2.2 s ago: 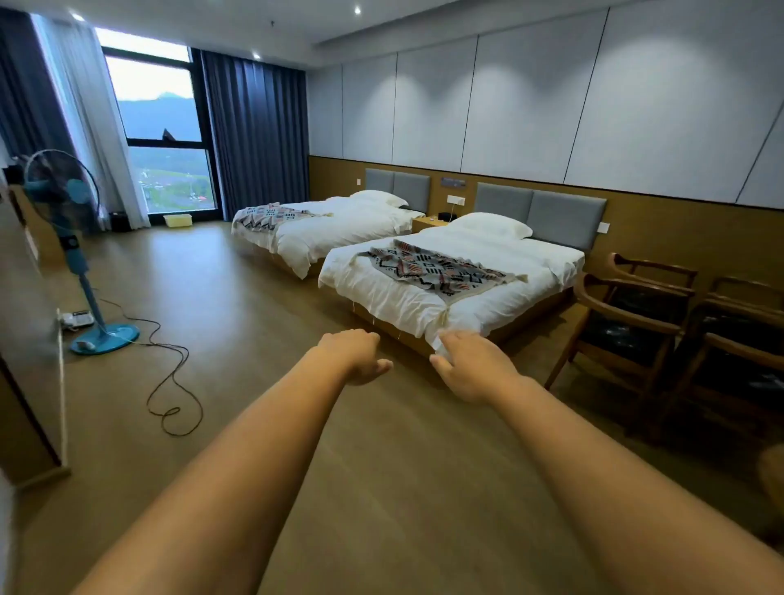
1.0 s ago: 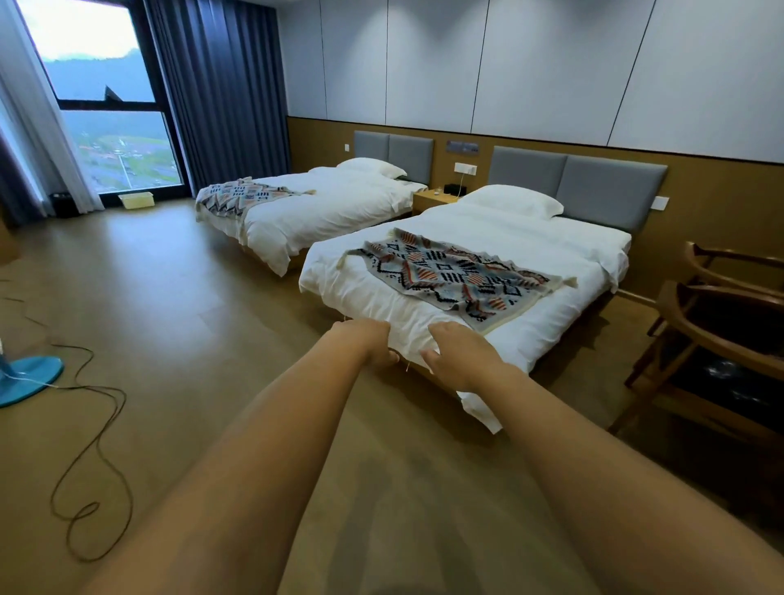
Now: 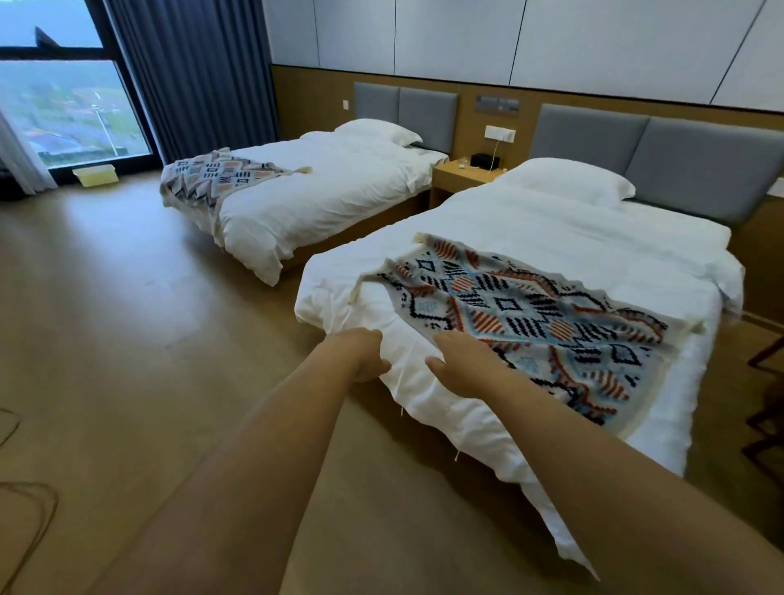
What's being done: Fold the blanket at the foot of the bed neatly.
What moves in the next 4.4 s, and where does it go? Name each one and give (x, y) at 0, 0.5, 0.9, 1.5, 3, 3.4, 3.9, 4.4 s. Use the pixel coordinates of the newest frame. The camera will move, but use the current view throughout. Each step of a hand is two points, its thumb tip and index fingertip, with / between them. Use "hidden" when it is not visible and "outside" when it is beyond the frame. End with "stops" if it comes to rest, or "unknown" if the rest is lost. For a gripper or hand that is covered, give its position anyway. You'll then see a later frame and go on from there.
left hand: (390, 361)/(375, 342) (372, 262)/(365, 253) (371, 224)/(366, 219) (395, 210)/(397, 210) (448, 228)/(448, 220) (442, 226)/(441, 213) (409, 249)/(410, 249) (376, 271)/(371, 272)
right hand: (427, 354)/(435, 344) (391, 261)/(398, 259) (386, 228)/(390, 229) (414, 219)/(422, 222) (453, 230)/(461, 225) (448, 229)/(459, 224) (419, 247)/(428, 245) (386, 268)/(390, 270)

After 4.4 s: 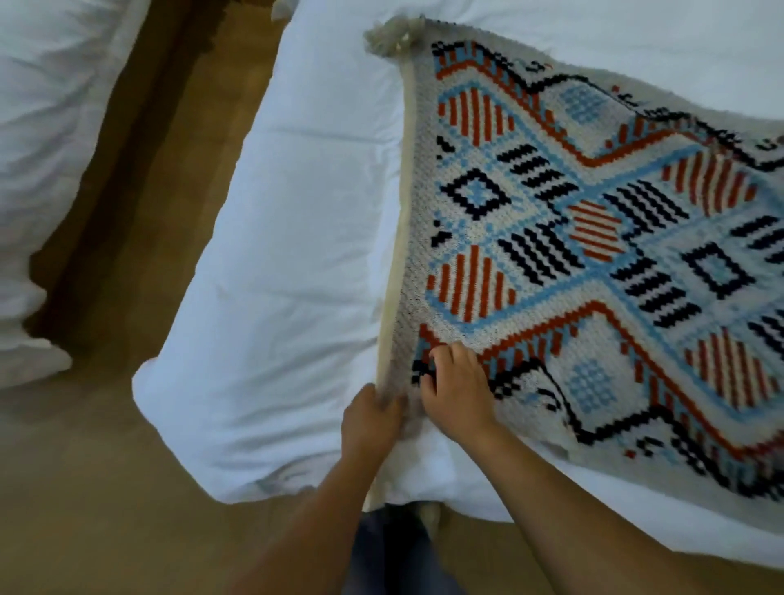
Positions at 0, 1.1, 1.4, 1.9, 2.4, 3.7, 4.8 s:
patterned knit blanket with tassels: (637, 258) (588, 272) (630, 278) (672, 287) (672, 287) (648, 297) (587, 297)
left hand: (400, 387)/(389, 403) (293, 391)/(284, 404) (365, 381)/(362, 344) (622, 500)/(625, 455) (691, 528)/(676, 490) outside outside
right hand: (425, 371)/(431, 357) (358, 447)/(360, 430) (391, 424)/(401, 420) (713, 515)/(705, 489) (781, 547)/(742, 512) outside outside

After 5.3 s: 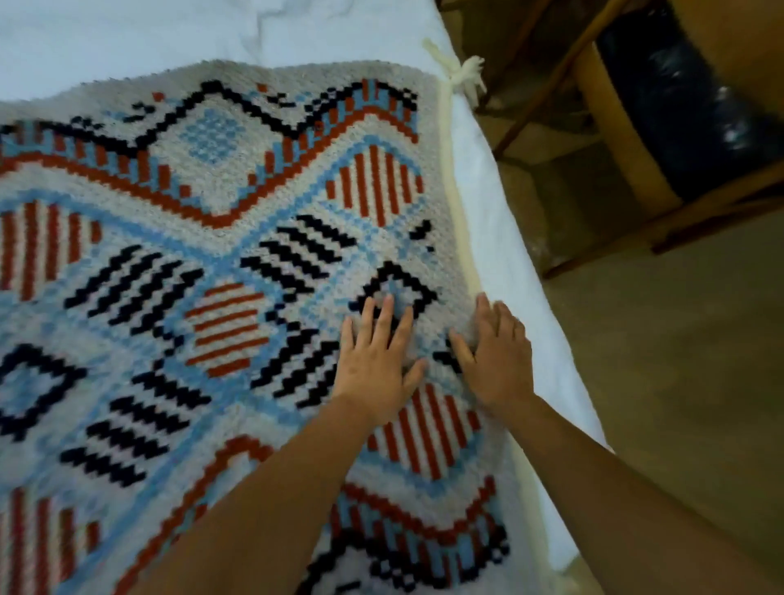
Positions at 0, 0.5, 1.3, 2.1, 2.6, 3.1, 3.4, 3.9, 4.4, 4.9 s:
patterned knit blanket with tassels: (208, 343) (175, 320) (79, 346) (18, 413) outside outside outside outside outside outside
left hand: (427, 353)/(407, 300) (559, 521)/(476, 468) outside outside outside outside outside outside outside outside
right hand: (453, 330)/(484, 293) (491, 422)/(513, 432) (288, 364)/(302, 374) outside outside outside outside outside outside outside

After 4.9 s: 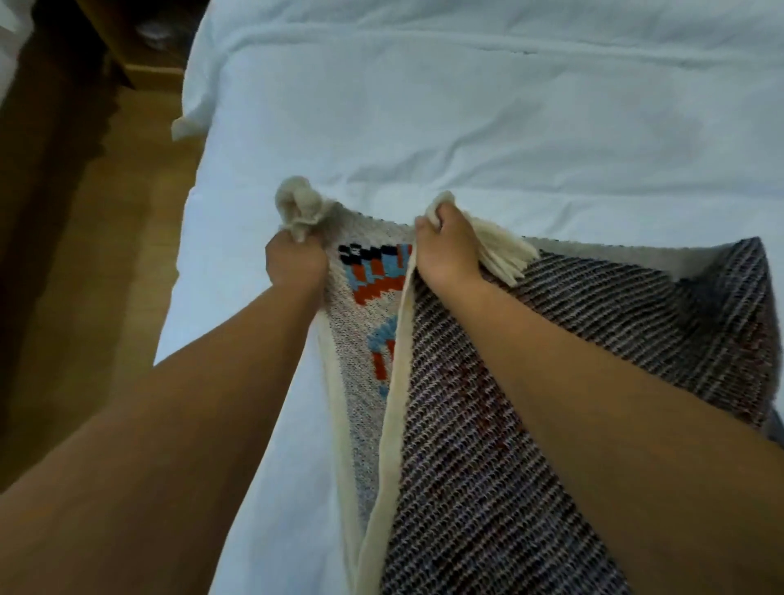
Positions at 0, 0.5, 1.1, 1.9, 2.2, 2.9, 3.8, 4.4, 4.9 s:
patterned knit blanket with tassels: (539, 417) (535, 414) (557, 494) (557, 494) (557, 494) (557, 494) (521, 461) (500, 445) (507, 397)
left hand: (314, 232)/(318, 247) (300, 235)/(309, 239) (344, 403)/(314, 391) outside outside outside outside (400, 493)/(371, 506) (401, 264)/(396, 270)
right hand: (421, 211)/(419, 222) (308, 240)/(308, 249) (331, 458)/(333, 396) outside outside outside outside outside outside

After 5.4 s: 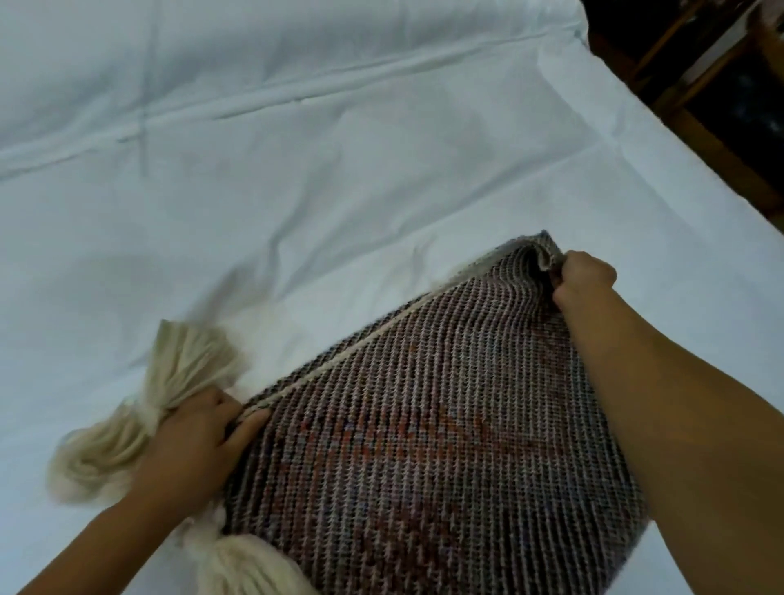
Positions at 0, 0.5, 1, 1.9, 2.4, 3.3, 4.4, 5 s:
patterned knit blanket with tassels: (441, 442) (468, 439) (469, 438) (448, 461) (440, 463) (442, 476) (502, 417) (445, 454)
left hand: (262, 416)/(240, 440) (257, 423)/(253, 428) (247, 410)/(235, 430) (107, 508)/(99, 521) (132, 488)/(97, 448) (494, 388)/(489, 337) (553, 244)/(529, 237) (502, 560)/(505, 505)
right hand: (570, 269)/(558, 263) (472, 260)/(498, 245) (418, 279)/(435, 290) (179, 452)/(210, 424) (174, 481)/(190, 417) (540, 449)/(568, 420) (648, 388)/(678, 441) (579, 506)/(631, 507)

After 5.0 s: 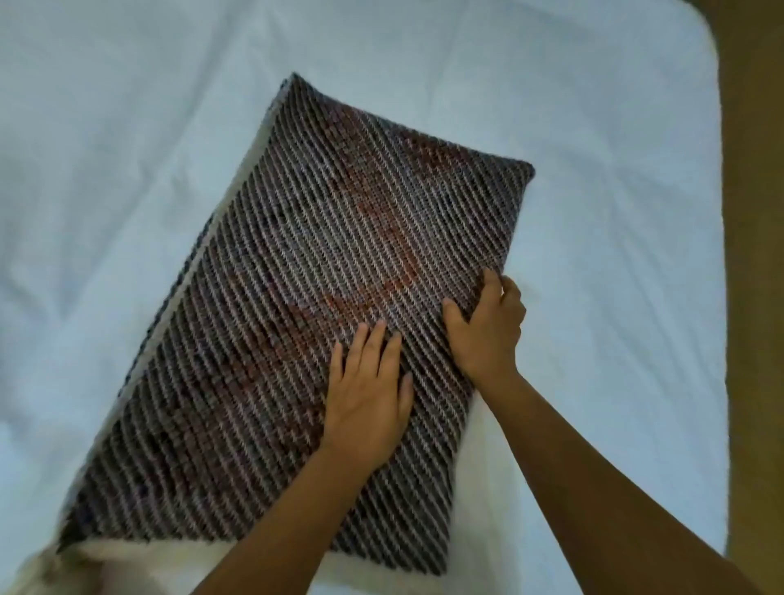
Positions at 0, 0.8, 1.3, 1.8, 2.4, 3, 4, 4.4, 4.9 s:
patterned knit blanket with tassels: (321, 337) (354, 329) (361, 330) (361, 330) (362, 315) (344, 476) (340, 436) stops
left hand: (408, 375)/(394, 337) (465, 562)/(458, 490) (408, 380)/(383, 331) (386, 196)/(374, 151) (362, 157)/(344, 125) (179, 475)/(202, 423) (314, 379)/(300, 324) (286, 378)/(239, 327) (266, 475)/(205, 421)
right hand: (447, 295)/(488, 266) (487, 375)/(497, 357) (439, 366)/(463, 313) (443, 222)/(466, 182) (460, 192)/(489, 162) (516, 520)/(521, 467) (326, 384)/(355, 334) (401, 408)/(446, 368) (405, 501)/(438, 447)

